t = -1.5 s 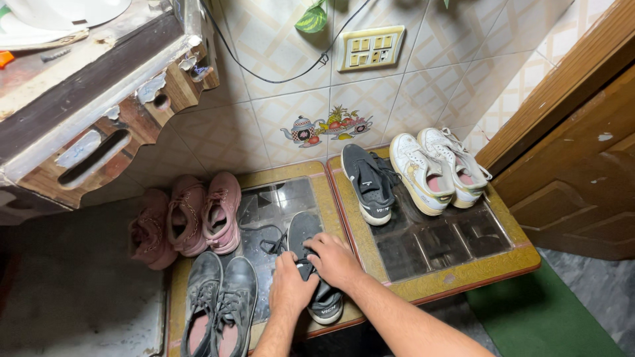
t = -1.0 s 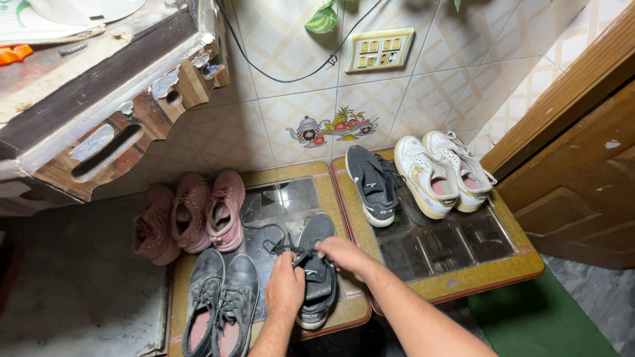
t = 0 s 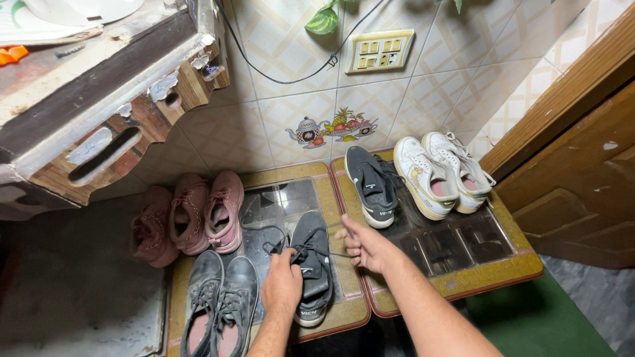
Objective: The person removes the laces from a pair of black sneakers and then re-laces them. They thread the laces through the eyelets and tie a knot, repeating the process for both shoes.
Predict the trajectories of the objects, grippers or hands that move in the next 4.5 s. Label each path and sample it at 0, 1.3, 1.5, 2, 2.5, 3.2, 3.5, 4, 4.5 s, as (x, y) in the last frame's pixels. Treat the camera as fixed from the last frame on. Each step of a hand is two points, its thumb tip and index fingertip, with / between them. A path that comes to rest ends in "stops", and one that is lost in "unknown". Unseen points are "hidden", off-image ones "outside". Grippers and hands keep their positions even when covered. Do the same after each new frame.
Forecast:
black sneaker with white sole: (312, 270) (310, 265) (309, 266) (312, 270) (313, 269) (313, 260) (312, 260) (313, 259) (305, 257)
black shoelace: (310, 249) (303, 243) (299, 244) (288, 240) (296, 251) (302, 240) (300, 245) (302, 242) (308, 238)
left hand: (293, 267)/(293, 253) (295, 256)/(291, 249) (296, 258)/(293, 251) (296, 259)/(293, 252) (298, 261)/(296, 253) (299, 255)/(298, 248) (293, 255)/(292, 246) (293, 255)/(294, 244) (288, 253)/(287, 242)
right hand: (346, 218)/(343, 233) (317, 242)/(319, 237) (306, 253)/(309, 240) (290, 228)/(285, 223) (312, 248)/(314, 244) (313, 234)/(313, 229) (311, 242)/(315, 245) (315, 246)/(321, 244) (313, 227)/(315, 240)

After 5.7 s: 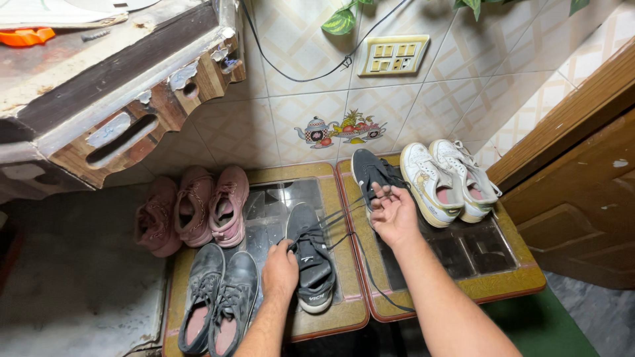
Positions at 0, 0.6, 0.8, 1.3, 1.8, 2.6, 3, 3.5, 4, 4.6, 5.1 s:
black shoelace: (337, 226) (337, 227) (330, 234) (322, 233) (333, 228) (330, 227) (317, 230) (330, 229) (311, 230) (320, 225) (333, 227)
left hand: (289, 253)/(289, 243) (286, 252)/(287, 241) (290, 252)/(291, 240) (292, 254)/(292, 242) (297, 250)/(302, 234) (306, 241)/(302, 231) (279, 223)/(279, 222) (313, 240)/(305, 234) (269, 191)/(264, 181) (293, 236)/(287, 230) (308, 237)/(303, 237)
right hand: (394, 187)/(390, 191) (384, 189)/(383, 194) (355, 217)/(363, 204) (326, 209)/(324, 208) (320, 248)/(321, 241) (324, 250)/(322, 243) (326, 248)/(326, 241) (323, 253)/(322, 245) (327, 252)/(326, 244) (326, 247)/(324, 238) (328, 254)/(324, 245)

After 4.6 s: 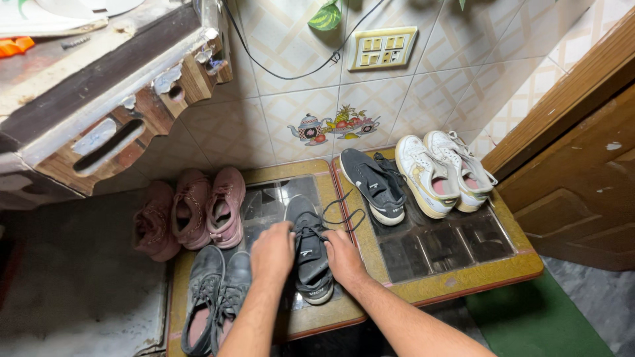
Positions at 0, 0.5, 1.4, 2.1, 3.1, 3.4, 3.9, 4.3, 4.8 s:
black sneaker with white sole: (311, 252) (315, 259) (319, 261) stops
black shoelace: (320, 222) (333, 224) (294, 229) (297, 245) (279, 246) (273, 246) (307, 232) (276, 242) (307, 202)
left hand: (293, 234)/(288, 228) (309, 235)/(304, 235) (245, 192)/(243, 195) (272, 231)/(262, 223) (324, 226)/(318, 228) (315, 243)/(312, 235) (301, 185)/(292, 176) (322, 232)/(313, 231) (302, 195)/(294, 199)
right hand: (327, 243)/(325, 235) (329, 250)/(326, 242) (339, 251)/(337, 246) (335, 251)/(332, 242) (331, 255)/(328, 247) (330, 257)/(327, 249) (333, 250)/(332, 244) stops

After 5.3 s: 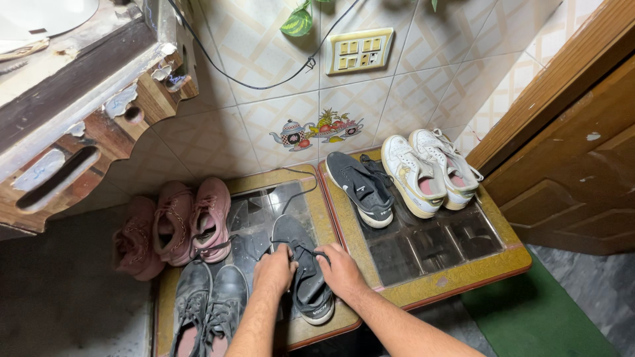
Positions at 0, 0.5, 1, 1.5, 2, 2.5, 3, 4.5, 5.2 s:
black shoelace: (283, 236) (284, 224) (288, 247) (287, 239) (292, 251) (303, 246) (307, 246) (292, 245) (290, 243)
left hand: (296, 264)/(287, 255) (294, 244)/(297, 240) (283, 254)/(283, 249) (283, 253)/(284, 244) (304, 221)/(299, 207) (292, 220)/(287, 220) (293, 243)/(290, 243) (266, 238)/(260, 228) (274, 250)/(273, 251)

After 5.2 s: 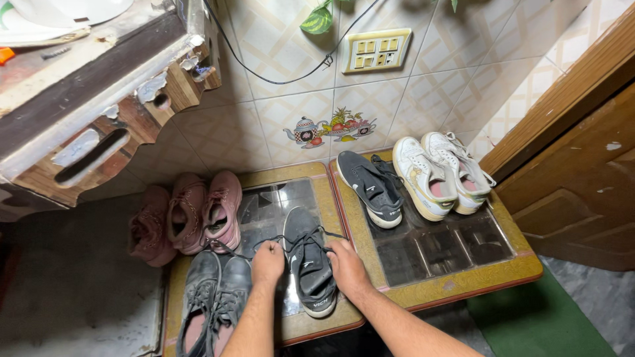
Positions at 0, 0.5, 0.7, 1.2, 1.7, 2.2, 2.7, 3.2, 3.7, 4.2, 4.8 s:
black sneaker with white sole: (310, 263) (309, 264) (308, 264) (308, 263) (309, 265) (308, 263) (309, 265) (310, 265) (309, 258) (309, 248) (308, 250)
black shoelace: (296, 240) (300, 238) (293, 237) (283, 229) (280, 232) (281, 233) (266, 226) (265, 230) (301, 226) (302, 224) (282, 218)
left hand: (280, 246)/(278, 247) (293, 241)/(284, 242) (274, 235)/(265, 223) (233, 210)/(262, 224) (267, 227)/(232, 209) (285, 242)/(283, 247) (298, 235)/(298, 230) (301, 240)/(303, 236) (301, 225)/(298, 219) (291, 222)/(288, 217) (257, 199)/(257, 198)
right hand: (330, 254)/(328, 247) (328, 255)/(328, 248) (328, 254)/(327, 247) (328, 253)/(327, 247) (328, 254)/(328, 248) (326, 255)/(324, 248) (325, 255)/(323, 247) (325, 256)/(323, 248) (326, 241)/(325, 235) (328, 237)/(327, 229) (330, 239)/(330, 232)

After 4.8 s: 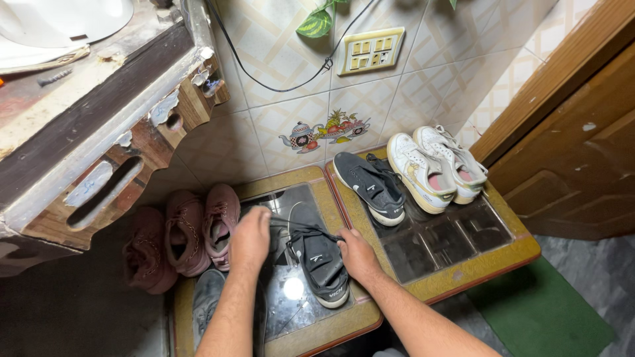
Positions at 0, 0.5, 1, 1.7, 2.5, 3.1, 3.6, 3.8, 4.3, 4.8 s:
black sneaker with white sole: (319, 256) (328, 254) (330, 252) (318, 253) (329, 260) (325, 261) (317, 261) (322, 259) (309, 263) (307, 261)
black shoelace: (291, 227) (299, 234) (293, 233) (305, 223) (311, 232) (313, 223) (334, 213) (328, 212) (319, 214) (327, 212)
left hand: (264, 211)/(264, 209) (271, 235)/(272, 227) (271, 237)/(255, 229) (298, 255)/(293, 240) (309, 254)/(305, 243) (303, 257)/(300, 246) (297, 257)/(294, 245) (301, 255)/(299, 242) (288, 261)/(286, 247) (286, 257)/(283, 243)
right hand: (339, 243)/(339, 235) (352, 242)/(352, 235) (349, 237)/(349, 230) (337, 196)/(335, 194) (332, 231)/(331, 226) (337, 206)/(341, 210) (368, 185)/(375, 179) (318, 229)/(319, 222) (339, 178)/(342, 184) (390, 162)/(386, 163)

